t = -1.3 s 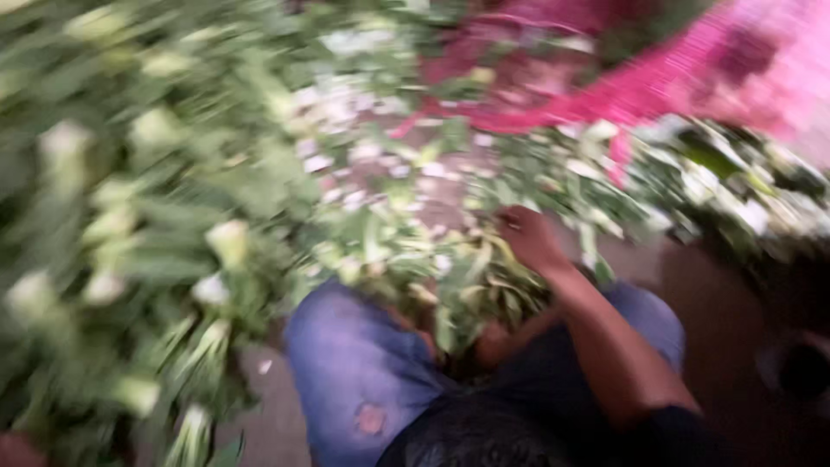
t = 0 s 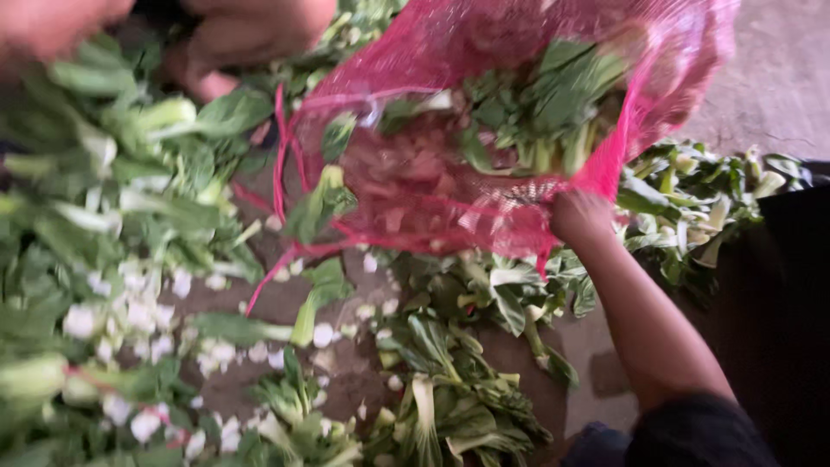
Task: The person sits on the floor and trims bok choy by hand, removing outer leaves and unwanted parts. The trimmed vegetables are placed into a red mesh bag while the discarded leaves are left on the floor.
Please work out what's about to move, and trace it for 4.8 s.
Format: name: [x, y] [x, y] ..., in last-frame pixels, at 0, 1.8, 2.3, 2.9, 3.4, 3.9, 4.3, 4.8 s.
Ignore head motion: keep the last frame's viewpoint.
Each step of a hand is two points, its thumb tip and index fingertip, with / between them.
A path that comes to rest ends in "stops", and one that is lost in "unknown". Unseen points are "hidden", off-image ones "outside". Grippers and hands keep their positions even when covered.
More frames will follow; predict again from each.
red mesh bag: [532, 130] [700, 68] stops
bunch of bok choy: [551, 110] [543, 90] [551, 59] [540, 82] [506, 99] [517, 409] outside outside
left hand: [337, 448]/[324, 426] [551, 130]/[540, 117] [563, 112]/[531, 82] [555, 140]/[549, 118] [493, 154]/[464, 129] [464, 385]/[397, 359] outside outside/[325, 438]

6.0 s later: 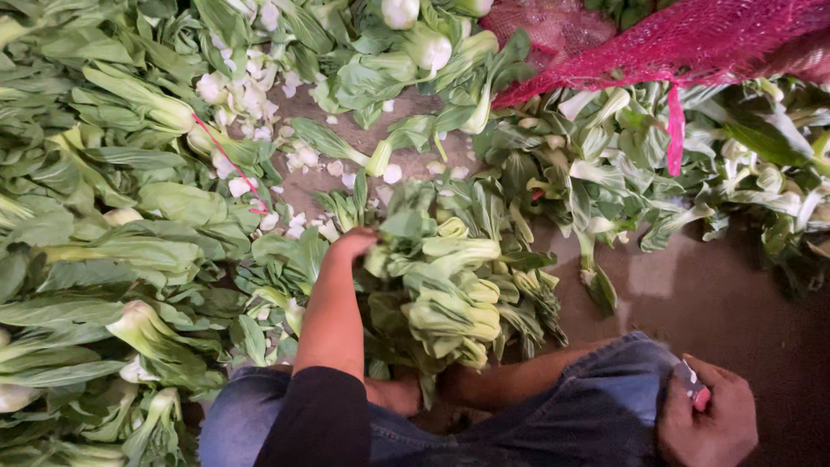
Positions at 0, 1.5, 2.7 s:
small red-handled knife: [695, 387] outside [669, 310]
bok choy head: hidden outside [472, 442]
left hand: [396, 231]/[385, 227] outside [471, 434]/[474, 391]
right hand: [680, 374]/[688, 372] outside/[480, 459] [673, 314]/[673, 300]

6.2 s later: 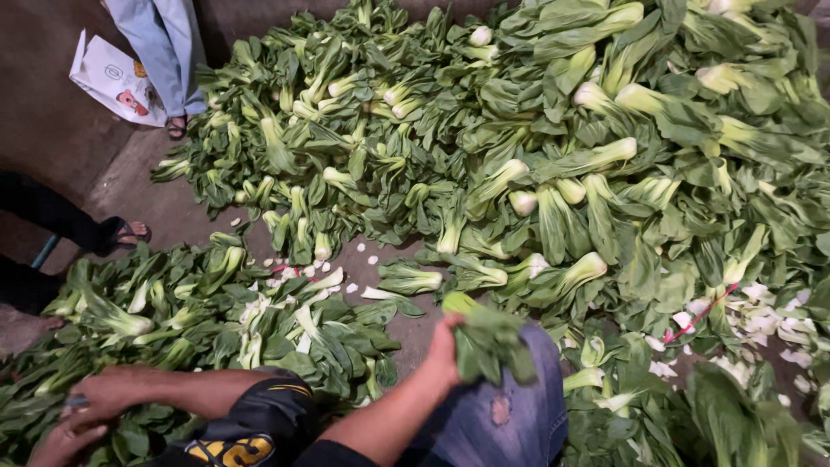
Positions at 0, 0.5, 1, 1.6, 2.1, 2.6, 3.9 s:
long-leaved bok choy head: hidden hidden [679, 433] outside outside hidden hidden
left hand: [457, 302]/[479, 298] [619, 370]/[645, 341] outside/[674, 437] outside [655, 454]/[655, 454] outside outside

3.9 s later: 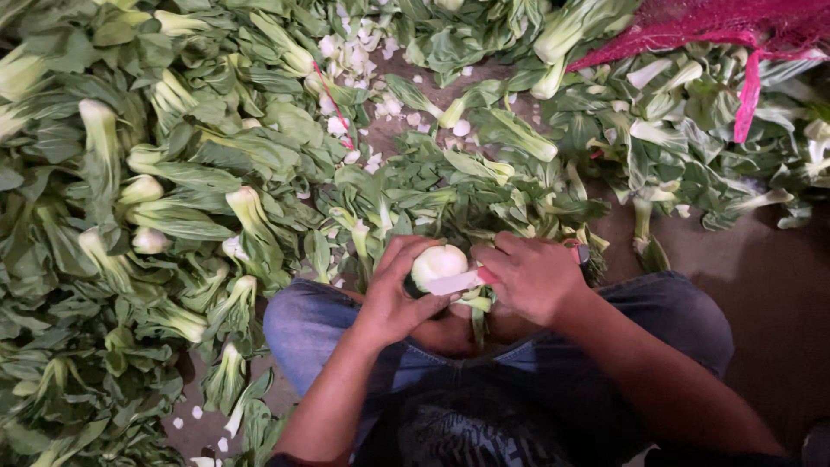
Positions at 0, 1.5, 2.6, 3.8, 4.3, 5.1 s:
small red-handled knife: [469, 279] hidden hidden [469, 258] [462, 313] [477, 303]
bok choy head: hidden [486, 251] [317, 305] hidden hidden hidden
large bok choy head: hidden hidden hidden [429, 289] [416, 285] [430, 311]
bok choy leaf with white stalk: hidden hidden hidden [427, 222] [412, 240] [431, 261]
left hand: [447, 297]/[436, 244] [487, 309]/[458, 253] [287, 297]/[311, 281] [444, 335]/[378, 259] [439, 316]/[394, 253] [450, 349]/[408, 281]
right hand: [485, 276]/[479, 255] [493, 247]/[487, 220] [495, 259]/[500, 250] [460, 244]/[444, 271] [477, 309]/[470, 284] [489, 288]/[494, 277]

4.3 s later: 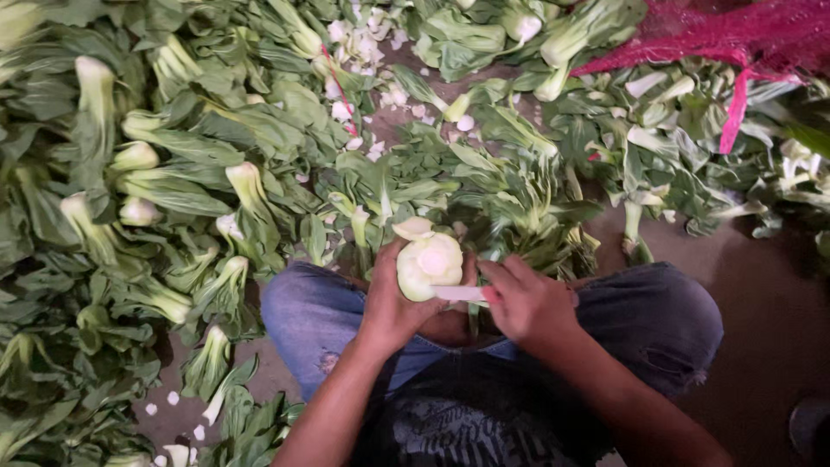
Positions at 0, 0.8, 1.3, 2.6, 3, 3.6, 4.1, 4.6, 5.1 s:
small red-handled knife: [473, 294] [484, 288] [462, 295] [452, 303] [454, 278] [461, 266] hidden hidden hidden
large bok choy head: [429, 266] [444, 291] [434, 280] [421, 272] [413, 284] [408, 279] [414, 267] hidden hidden
bok choy leaf with white stalk: [414, 230] [432, 251] [484, 192] stops
left hand: [449, 298]/[410, 233] [460, 330]/[426, 259] [447, 307]/[412, 248] [424, 298]/[398, 240] [416, 307]/[398, 246] [422, 305]/[385, 244] [385, 253]/[381, 232] [89, 145]/[103, 92] [404, 277]/[407, 263]
right hand: [488, 292]/[483, 267] [497, 274]/[503, 264] [477, 291]/[473, 276] [461, 302]/[454, 297] [439, 288]/[421, 264] [462, 268]/[454, 245] [509, 217]/[504, 207] [529, 199]/[535, 184] [509, 215]/[536, 196]

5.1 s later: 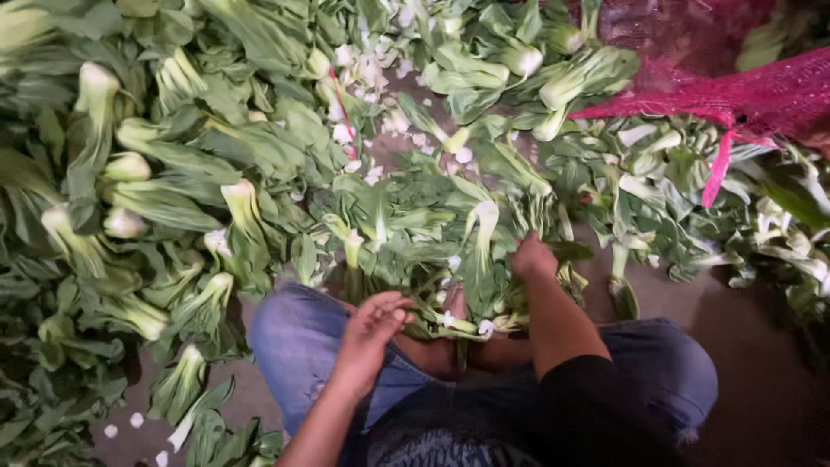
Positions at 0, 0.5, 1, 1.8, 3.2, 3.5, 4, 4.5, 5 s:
small red-handled knife: hidden [513, 225] [487, 313] [484, 318] hidden hidden [474, 327] [453, 331] [485, 315]
small bok choy head: hidden [487, 262] [437, 299] [431, 331] hidden hidden hidden hidden hidden
bok choy head: hidden hidden [501, 233] [501, 233] [484, 216] [474, 247] [426, 296] [437, 319] [430, 315]
bok choy leaf with white stalk: [484, 231] [474, 205] [467, 194] stops
left hand: [398, 315]/[401, 300] [472, 318]/[463, 269] [439, 322]/[423, 280] [437, 360]/[423, 307] [386, 307]/[382, 290] [457, 309]/[442, 259] [435, 326]/[410, 273] [438, 346]/[422, 294] [438, 343]/[415, 288]
right hand: [502, 253]/[530, 235] [497, 238]/[486, 263] [496, 310]/[490, 285] [491, 323]/[487, 309] [491, 236]/[500, 210] [481, 226]/[484, 237] [492, 322]/[484, 296] [470, 328]/[465, 298] [485, 322]/[478, 288]

